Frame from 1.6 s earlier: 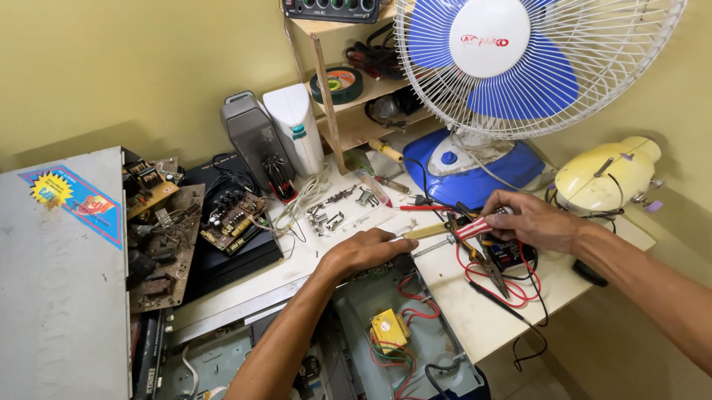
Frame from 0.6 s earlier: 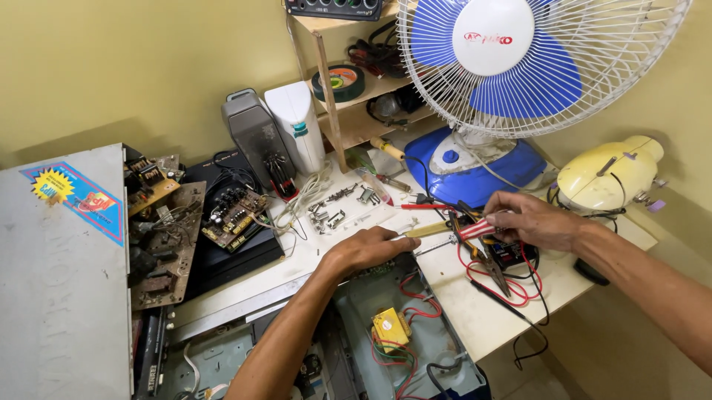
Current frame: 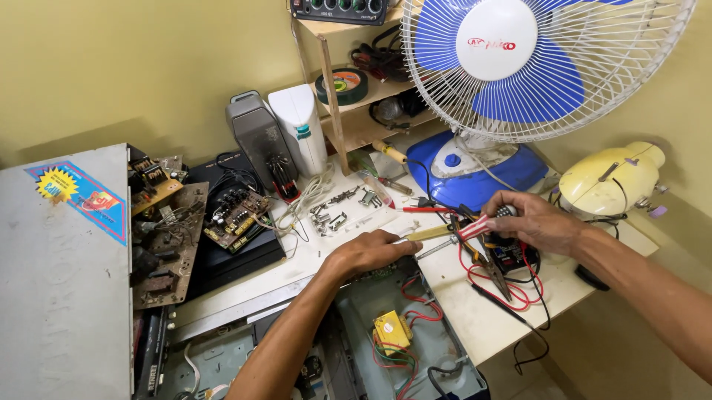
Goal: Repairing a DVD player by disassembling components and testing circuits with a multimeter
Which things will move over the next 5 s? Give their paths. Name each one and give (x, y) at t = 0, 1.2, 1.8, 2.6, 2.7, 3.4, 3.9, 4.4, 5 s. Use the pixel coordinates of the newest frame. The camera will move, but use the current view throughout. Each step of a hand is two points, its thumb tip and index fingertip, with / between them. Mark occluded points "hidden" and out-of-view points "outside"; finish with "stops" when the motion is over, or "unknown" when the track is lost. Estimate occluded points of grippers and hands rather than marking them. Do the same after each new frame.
right hand: (486, 223)/(485, 215) (489, 208)/(484, 230) (491, 217)/(488, 218) (490, 214)/(487, 211) (488, 220)/(485, 198) (488, 194)/(482, 215) (482, 194)/(484, 203) (492, 220)/(483, 206) (487, 192)/(488, 215)

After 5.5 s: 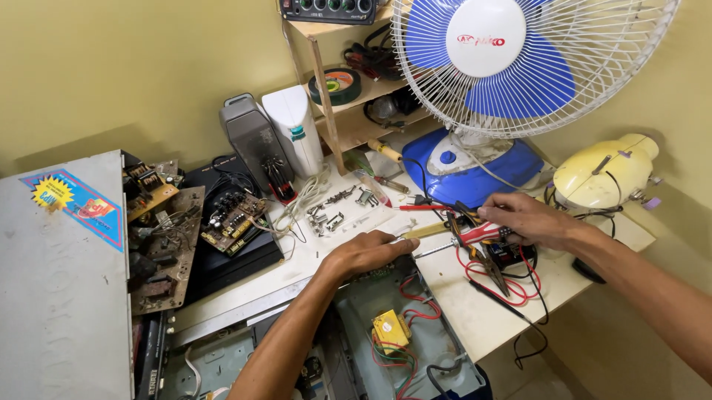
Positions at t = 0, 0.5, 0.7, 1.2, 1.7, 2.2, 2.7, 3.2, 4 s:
right hand: (484, 213)/(485, 221) (486, 213)/(484, 212) (480, 215)/(479, 213) (481, 205)/(479, 219) (480, 215)/(477, 214) (490, 201)/(480, 223) (486, 203)/(487, 214) (485, 224)/(484, 224) (495, 224)/(495, 228)

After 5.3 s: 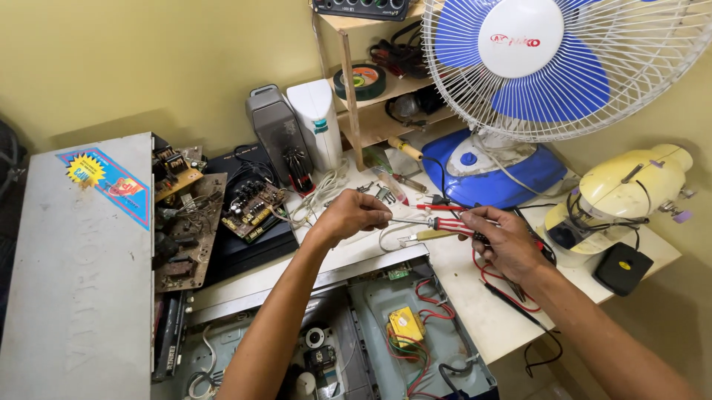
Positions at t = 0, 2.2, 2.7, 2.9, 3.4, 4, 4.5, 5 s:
screwdriver with red and white striped handle: (438, 224) (439, 249) (481, 243) (480, 239) (482, 240) (483, 244) stops
open DVD player chassis: (334, 350) (339, 352) (389, 338) stops
right hand: (464, 217)/(464, 217) (439, 268)/(436, 251) (487, 265)/(479, 248) (488, 263)/(483, 247) (487, 261)/(482, 246) (486, 263)/(482, 248) (485, 266)/(486, 255) (486, 263)/(489, 254)

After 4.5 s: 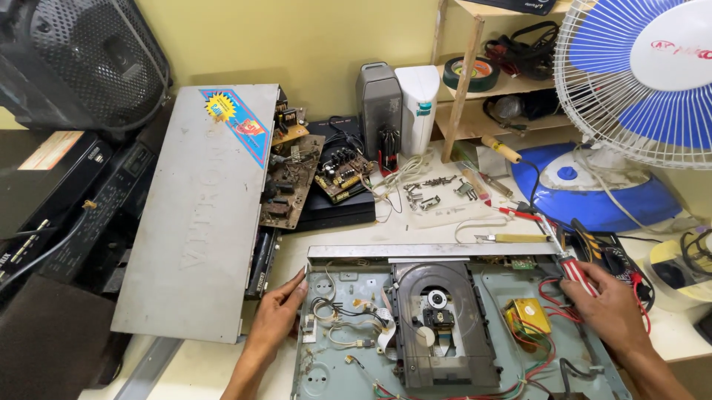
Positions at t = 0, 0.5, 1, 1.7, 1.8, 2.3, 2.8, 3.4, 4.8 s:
screwdriver with red and white striped handle: (568, 262) (570, 262) (569, 263) (556, 256) (556, 254) (546, 208) (520, 205) stops
open DVD player chassis: (449, 327) (450, 325) (449, 324) (435, 319) stops
left hand: (307, 286)/(304, 269) (305, 285)/(300, 267) (312, 285)/(302, 265) (313, 285)/(287, 259) (312, 284)/(287, 259) (312, 286)/(286, 259) (314, 277)/(288, 252) (314, 261)/(292, 247) (306, 261)/(294, 248)
right hand: (565, 282)/(565, 273) (565, 280)/(568, 273) (565, 280)/(570, 269) (548, 273)/(551, 259) (547, 269)/(552, 256) (547, 219)/(552, 202) (518, 217)/(527, 200) (544, 255)/(541, 242) (555, 264)/(529, 231)

